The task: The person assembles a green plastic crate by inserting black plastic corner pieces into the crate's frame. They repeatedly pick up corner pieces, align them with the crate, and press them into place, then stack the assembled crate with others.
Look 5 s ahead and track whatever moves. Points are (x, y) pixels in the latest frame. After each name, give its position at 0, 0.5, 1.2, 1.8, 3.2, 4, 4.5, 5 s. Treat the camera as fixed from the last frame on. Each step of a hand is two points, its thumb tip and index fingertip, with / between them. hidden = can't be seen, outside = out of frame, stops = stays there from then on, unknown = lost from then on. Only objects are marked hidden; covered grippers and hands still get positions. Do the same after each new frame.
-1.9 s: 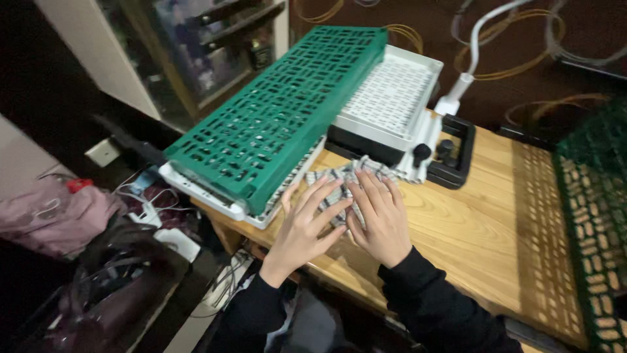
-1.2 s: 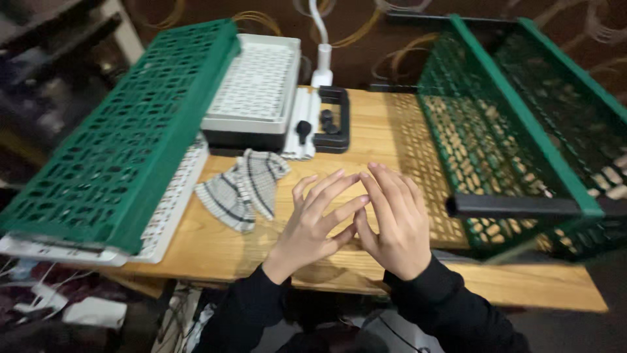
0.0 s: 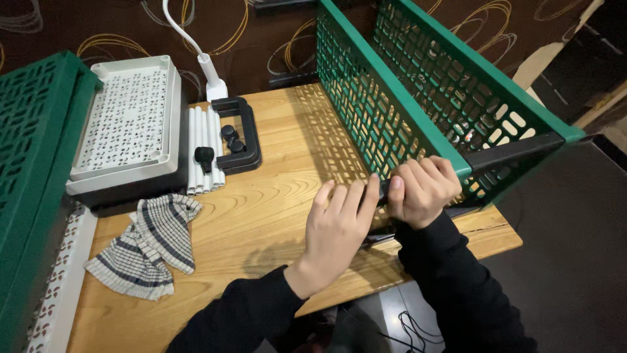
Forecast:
green plastic shelf rack: (431, 98) (428, 103) (425, 97) (428, 108) (347, 111) stops
black square tube: (386, 186) (388, 184) (369, 191) (343, 194) (230, 200) (224, 201) (218, 182) (201, 146)
left hand: (364, 201)/(374, 174) (382, 197)/(372, 167) (427, 173)/(422, 161) (410, 188)/(409, 151) (257, 210)/(241, 186) (252, 216)/(242, 195) (239, 204)/(217, 189) (222, 204)/(202, 177)
right hand: (396, 171)/(400, 179) (415, 155)/(413, 159) (450, 161)/(438, 142) (459, 164)/(446, 143) (264, 208)/(260, 191) (260, 213)/(250, 196) (254, 212)/(248, 198) (223, 177)/(220, 160)

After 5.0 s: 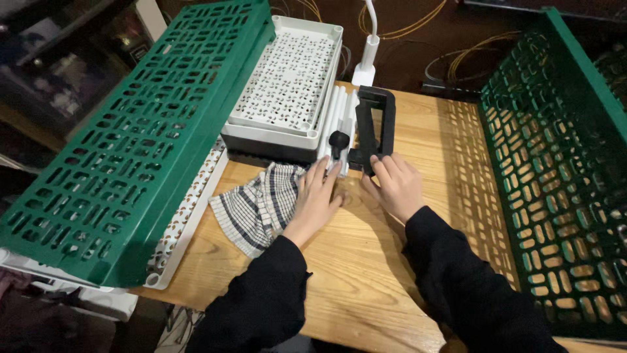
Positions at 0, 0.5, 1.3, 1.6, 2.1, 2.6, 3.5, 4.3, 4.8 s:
black square tube: (367, 139) (355, 142) (357, 139) (358, 138) (357, 138) (357, 136) (357, 127) (360, 121) (370, 120)
left hand: (342, 196)/(338, 162) (349, 194)/(341, 162) (348, 196)/(341, 165) (349, 196)/(342, 165) (348, 195)/(341, 164) (348, 195)/(342, 164) (349, 196)/(342, 164) (351, 197)/(345, 164) (385, 214)/(387, 186)
right hand: (365, 174)/(372, 158) (359, 182)/(361, 165) (355, 180)/(355, 158) (359, 177)/(359, 155) (359, 177)/(359, 153) (359, 178)/(360, 153) (363, 174)/(359, 151) (365, 156)/(363, 141) (424, 227)/(423, 214)

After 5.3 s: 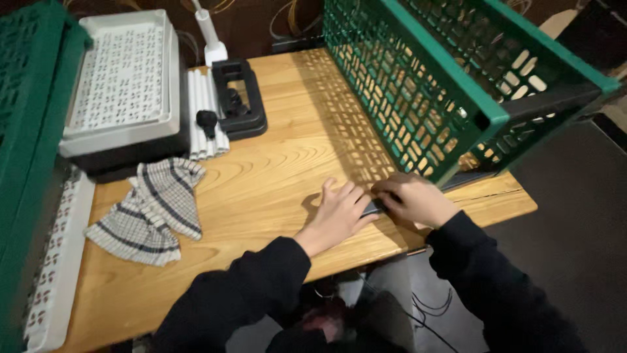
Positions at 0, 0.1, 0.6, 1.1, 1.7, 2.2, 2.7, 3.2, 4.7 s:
green plastic shelf rack: (460, 78) (460, 78) (460, 78) (460, 78) (460, 78) (460, 78) (410, 98) (415, 100) (386, 66)
black square tube: (374, 207) (364, 205) (334, 200) (328, 203) (324, 206) (321, 206) (313, 209) (311, 214) (291, 170)
left hand: (377, 217)/(367, 199) (370, 215)/(359, 198) (331, 211)/(326, 188) (326, 213)/(318, 192) (325, 223)/(314, 198) (305, 220)/(298, 197) (342, 222)/(331, 196) (352, 219)/(348, 195) (273, 184)/(270, 164)
right hand: (382, 197)/(375, 187) (374, 197)/(372, 187) (339, 213)/(341, 189) (338, 205)/(335, 191) (336, 206)/(328, 189) (347, 224)/(331, 222) (357, 199)/(378, 169) (354, 193)/(363, 189) (322, 165)/(322, 153)

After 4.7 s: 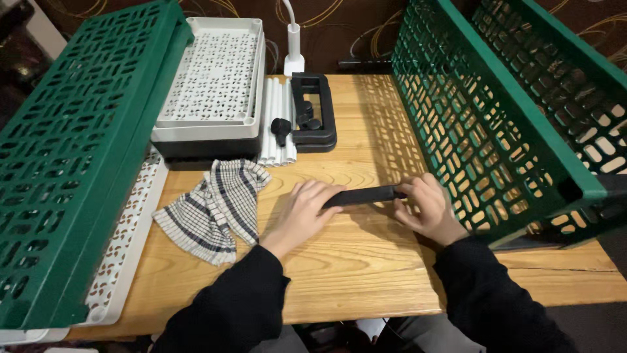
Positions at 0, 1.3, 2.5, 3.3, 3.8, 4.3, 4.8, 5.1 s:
green plastic shelf rack: (514, 118) (514, 118) (589, 140) (537, 122) (553, 136) (580, 159) (566, 143) (545, 145)
black square tube: (358, 196) (317, 102) (320, 108) stops
black square tube: (364, 67) (364, 67) (364, 67) (364, 67) (364, 67) (384, 119) (384, 158) (369, 177)
left hand: (341, 209)/(341, 188) (305, 179)/(295, 146) (397, 206)/(401, 183) (390, 175)/(381, 156) (389, 175)/(383, 158) (362, 133)/(364, 115) (359, 181)/(356, 166) (346, 204)/(343, 200)
right hand: (395, 199)/(399, 187) (317, 106)/(322, 101) (467, 179)/(485, 170) (396, 128)/(407, 113) (414, 139)/(426, 123) (428, 169)/(434, 155) (406, 184)/(413, 171) (398, 175)/(391, 157)

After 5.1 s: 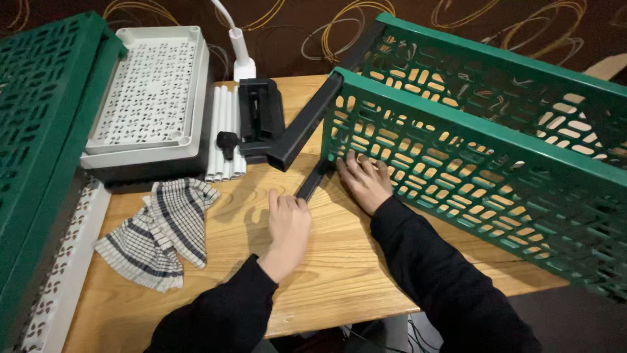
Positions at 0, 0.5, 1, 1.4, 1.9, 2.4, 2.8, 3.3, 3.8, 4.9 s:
green plastic shelf rack: (470, 147) (470, 141) (467, 138) (458, 134) (452, 131) stops
black square tube: (309, 186) (316, 180) (322, 175) (303, 201) (283, 230) (295, 193) (296, 193) (287, 187) (287, 183) (302, 187)
left hand: (299, 209)/(297, 205) (324, 167)/(323, 163) (328, 186)/(329, 168) (326, 205)/(307, 174) (297, 241)/(301, 219) (301, 203)/(299, 189) (302, 202)/(298, 190) (291, 195)/(290, 183) (290, 192)/(289, 176) (304, 200)/(301, 179)
right hand: (350, 175)/(341, 158) (349, 173)/(335, 154) (350, 168)/(337, 150) (347, 167)/(340, 149) (347, 168)/(345, 154) (333, 185)/(327, 166) (335, 179)/(331, 166) (335, 182)/(338, 173) (335, 187)/(337, 180) (341, 182)/(347, 168)

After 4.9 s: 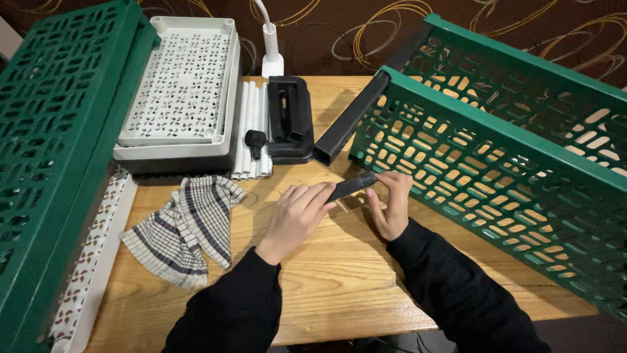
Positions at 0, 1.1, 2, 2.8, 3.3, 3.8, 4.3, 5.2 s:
black square tube: (333, 193) (323, 189) (281, 162) (273, 112) (273, 110) (276, 110) stops
left hand: (333, 206)/(331, 184) (323, 201)/(327, 182) (270, 171)/(275, 158) (258, 172)/(246, 146) (256, 172)/(249, 147) (256, 173)/(249, 147) (258, 175)/(252, 149) (377, 113)/(358, 77)
right hand: (369, 189)/(377, 175) (364, 194)/(374, 184) (300, 207)/(292, 194) (280, 148)/(270, 130) (280, 147)/(275, 126) (278, 148)/(280, 124) (274, 153)/(275, 124) (383, 109)/(399, 74)

